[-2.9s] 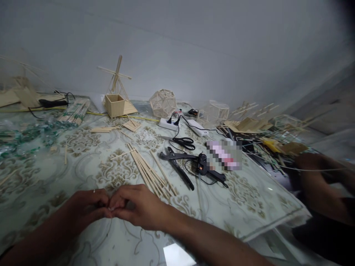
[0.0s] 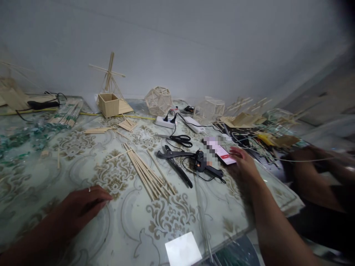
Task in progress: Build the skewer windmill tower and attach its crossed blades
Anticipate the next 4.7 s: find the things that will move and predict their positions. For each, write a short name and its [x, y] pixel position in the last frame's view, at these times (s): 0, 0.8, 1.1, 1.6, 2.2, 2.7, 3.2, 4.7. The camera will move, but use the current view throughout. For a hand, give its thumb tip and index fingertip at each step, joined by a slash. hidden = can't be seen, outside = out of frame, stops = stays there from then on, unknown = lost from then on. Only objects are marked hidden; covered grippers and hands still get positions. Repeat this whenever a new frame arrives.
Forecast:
right hand: [228, 153]/[230, 150] [225, 155]/[226, 150] [233, 156]/[231, 151] [235, 161]/[230, 150] [223, 149]/[218, 145] [219, 148]/[214, 146] [231, 153]/[227, 150] unknown

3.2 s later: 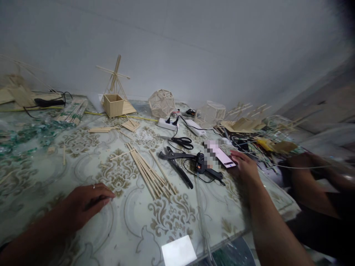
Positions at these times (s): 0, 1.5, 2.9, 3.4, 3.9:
left hand: [107, 199]/[114, 200] [107, 198]/[114, 200] [103, 188]/[97, 199] [102, 189]/[94, 199] [103, 189]/[106, 191]

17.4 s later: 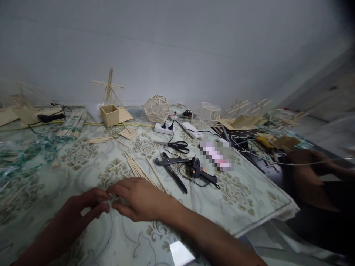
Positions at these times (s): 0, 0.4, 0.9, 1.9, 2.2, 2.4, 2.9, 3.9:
bundle of wooden skewers: [138, 172] [138, 172] [138, 172] [139, 181] [138, 182] [139, 183] [137, 180] [130, 161]
left hand: [107, 206]/[105, 207] [113, 201]/[106, 197] [115, 202]/[112, 211] [91, 187]/[93, 175] [105, 193]/[112, 183] [124, 211]/[132, 201] [118, 218]/[124, 198] [130, 159]/[127, 142]
right hand: [113, 207]/[109, 193] [113, 212]/[110, 205] [118, 203]/[113, 203] [142, 179]/[145, 178] [140, 178]/[143, 179] [142, 176]/[146, 178] [137, 178]/[141, 171] [129, 156]/[130, 171]

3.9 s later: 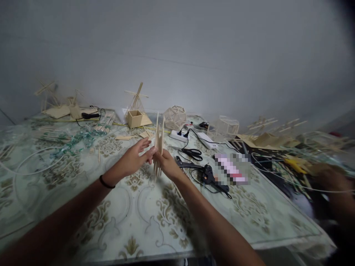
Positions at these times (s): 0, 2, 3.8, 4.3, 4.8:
bundle of wooden skewers: [159, 148] [150, 134] [99, 175] [95, 177] [93, 180]
left hand: [153, 151]/[151, 139] [154, 137]/[152, 149] [92, 153]/[80, 162] [91, 152]/[80, 164] [86, 157]/[76, 167]

